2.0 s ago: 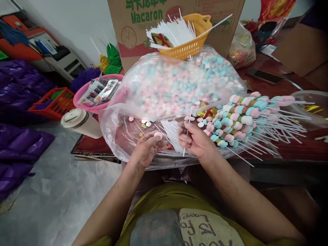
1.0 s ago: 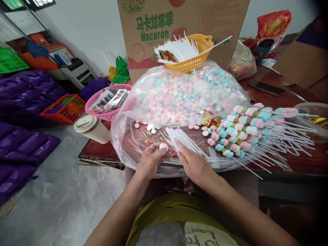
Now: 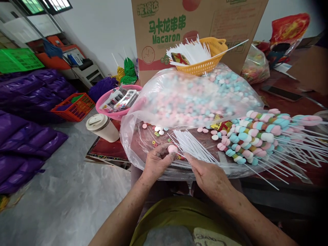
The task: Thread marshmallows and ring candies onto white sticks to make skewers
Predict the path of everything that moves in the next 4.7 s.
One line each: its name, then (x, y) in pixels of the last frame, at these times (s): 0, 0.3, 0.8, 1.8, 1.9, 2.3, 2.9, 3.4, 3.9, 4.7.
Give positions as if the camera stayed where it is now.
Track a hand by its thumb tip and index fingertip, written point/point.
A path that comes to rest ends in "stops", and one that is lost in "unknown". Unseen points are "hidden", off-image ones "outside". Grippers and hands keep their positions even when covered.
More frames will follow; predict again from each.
white stick: (188, 160) (183, 157) (184, 157) (229, 143) (206, 159) (211, 174) (197, 166) (180, 157) (195, 152) (192, 159)
pink marshmallow: (173, 149) (165, 146) (166, 157) (189, 158) (186, 154) (179, 155) (172, 150) (162, 147) (182, 143) (177, 148)
left hand: (176, 153)/(173, 145) (168, 149)/(166, 144) (169, 162)/(169, 156) (192, 161)/(190, 158) (191, 157)/(186, 153) (183, 158)/(180, 150) (172, 154)/(175, 149) (160, 150)/(164, 144) (159, 134)/(159, 135) (155, 142)/(153, 141)
right hand: (193, 166)/(183, 154) (190, 164)/(180, 156) (189, 160)/(180, 153) (220, 147)/(210, 132) (212, 164)/(200, 146) (202, 172)/(188, 156) (184, 161)/(178, 153) (170, 154)/(166, 155) (186, 148)/(189, 156) (186, 154)/(186, 158)

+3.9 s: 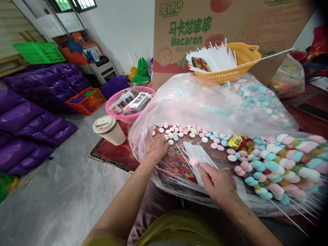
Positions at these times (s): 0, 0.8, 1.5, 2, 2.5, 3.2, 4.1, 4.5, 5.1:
white stick: (210, 176) (205, 182) (196, 183) (197, 180) (202, 164) (189, 157) (202, 181) (202, 176) (207, 191)
pink marshmallow: (194, 161) (188, 165) (179, 168) (180, 167) (185, 148) (175, 146) (197, 161) (194, 159) (193, 179)
green ring candy: hidden hidden (170, 160) (171, 162) (181, 145) (171, 142) (194, 154) (192, 153) (186, 174)
white marshmallow: hidden hidden hidden hidden hidden (164, 160) (186, 169) (187, 171) (175, 165)
left hand: (167, 144)/(167, 145) (163, 155)/(161, 152) (169, 162)/(167, 158) (170, 161)/(169, 158) (168, 144)/(172, 142) (167, 163)/(168, 155) (186, 174)/(182, 167) (189, 174)/(188, 166) (180, 168)/(176, 161)
right hand: (199, 169)/(201, 178) (198, 174)/(196, 178) (187, 176)/(186, 183) (189, 176)/(188, 180) (186, 155)/(185, 156) (173, 154)/(170, 153) (196, 172)/(190, 169) (188, 170)/(187, 170) (202, 193)/(200, 200)

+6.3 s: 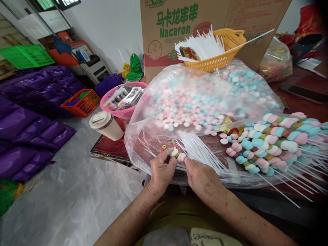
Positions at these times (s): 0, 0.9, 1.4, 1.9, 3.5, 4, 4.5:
white stick: (198, 170) (196, 164) (193, 158) (192, 161) (198, 161) stops
pink marshmallow: (182, 158) (184, 153) (182, 150) (181, 153) (187, 154) (192, 153) (189, 153)
green ring candy: (178, 155) (182, 151) (179, 147) (177, 150) (184, 151) (188, 151) (186, 150)
white marshmallow: (174, 152) (178, 148) (175, 145) (173, 148) (181, 149) (185, 148) (182, 147)
right hand: (190, 167)/(185, 165) (192, 158)/(192, 165) (189, 157)/(186, 159) (191, 160)/(187, 160) (195, 158)/(196, 167) (198, 158)/(203, 168) (194, 159)/(198, 170)

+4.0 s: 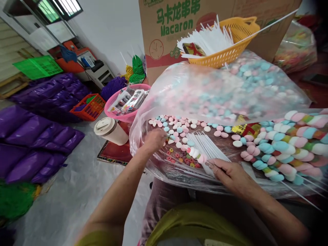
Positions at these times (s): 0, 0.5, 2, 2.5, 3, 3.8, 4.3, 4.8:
white stick: (214, 168) (212, 168) (203, 176) (202, 176) (203, 176) (203, 175) (190, 151) (191, 155)
pink marshmallow: (202, 159) (198, 159) (191, 168) (189, 168) (190, 167) (191, 166) (178, 146) (183, 144)
green ring candy: (198, 156) (195, 156) (186, 165) (185, 165) (186, 163) (187, 163) (175, 144) (180, 141)
white marshmallow: (194, 153) (191, 153) (182, 161) (180, 162) (182, 160) (185, 161) (172, 142) (177, 136)
red ring candy: hidden hidden (176, 159) (175, 158) (177, 156) (171, 146) (168, 141) (175, 132)
orange ring candy: hidden hidden hidden (171, 153) (174, 154) (168, 145) (166, 141) (173, 129)
left hand: (164, 140)/(167, 139) (167, 141)/(168, 142) (173, 157)/(171, 153) (172, 155)/(171, 155) (174, 156)/(173, 151) (179, 155)/(179, 155) (177, 149)/(175, 149) (182, 163)/(182, 161)
right hand: (210, 165)/(216, 176) (205, 167)/(210, 178) (200, 177)/(198, 182) (198, 177)/(194, 180) (199, 176)/(195, 177) (197, 171)/(196, 178) (184, 151)/(178, 152) (184, 152)/(184, 159)

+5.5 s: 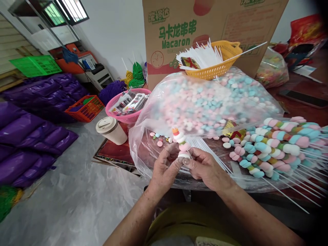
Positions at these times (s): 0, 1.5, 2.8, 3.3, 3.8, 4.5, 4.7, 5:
white stick: (188, 159) (200, 174) (195, 177) (187, 177) (230, 162) hidden hidden hidden
pink marshmallow: (184, 146) (191, 167) (185, 168) (179, 167) (221, 154) hidden hidden hidden
green ring candy: (182, 142) (188, 163) (182, 164) (177, 163) (216, 150) hidden hidden hidden
white marshmallow: (179, 137) (184, 159) (178, 161) (175, 160) (212, 147) hidden hidden hidden
red ring candy: (176, 133) (180, 156) (175, 158) (172, 156) hidden hidden hidden hidden
orange ring candy: (175, 131) (177, 154) (174, 157) (171, 155) hidden hidden hidden hidden
white and pink marshmallow: (184, 156) (172, 150) (171, 155) (170, 153) (204, 141) hidden hidden hidden
left hand: (182, 161)/(181, 147) (175, 156)/(172, 147) (171, 160)/(172, 155) (176, 149)/(176, 153) (178, 145)/(180, 141) (175, 130)/(174, 128) (168, 115)/(163, 107) (187, 145)/(185, 145)
right hand: (184, 160)/(183, 159) (196, 174)/(205, 186) (191, 174)/(193, 182) (186, 177)/(182, 178) (231, 163)/(225, 169) outside (239, 150)/(241, 157) (212, 147)/(209, 149)

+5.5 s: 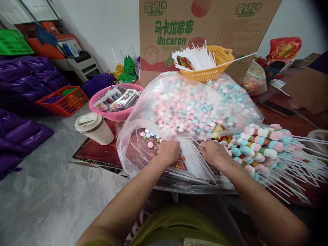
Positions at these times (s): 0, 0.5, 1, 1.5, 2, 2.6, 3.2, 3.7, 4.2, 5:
white stick: hidden hidden (191, 158) (190, 168) (187, 173) (180, 159) (183, 161) (181, 171) (187, 177) (187, 162)
blue and white marshmallow: hidden (152, 152) (167, 155) (169, 154) (172, 157) (159, 153) (165, 161) (162, 157) (166, 161) (174, 153)
left hand: (181, 150)/(179, 149) (156, 151)/(153, 147) (170, 155)/(168, 151) (172, 158)/(170, 152) (171, 162)/(172, 152) (162, 156)/(161, 150) (169, 163)/(165, 153) (166, 162)/(160, 151) (165, 167)/(166, 159) (154, 153)/(156, 145)
right hand: (202, 147)/(201, 151) (174, 147)/(176, 148) (173, 159)/(173, 161) (176, 155)/(177, 157) (172, 160)/(174, 160) (172, 143)/(170, 148) (179, 163)/(171, 152) (181, 177)/(170, 162) (182, 179)/(174, 169) (178, 162)/(176, 165)

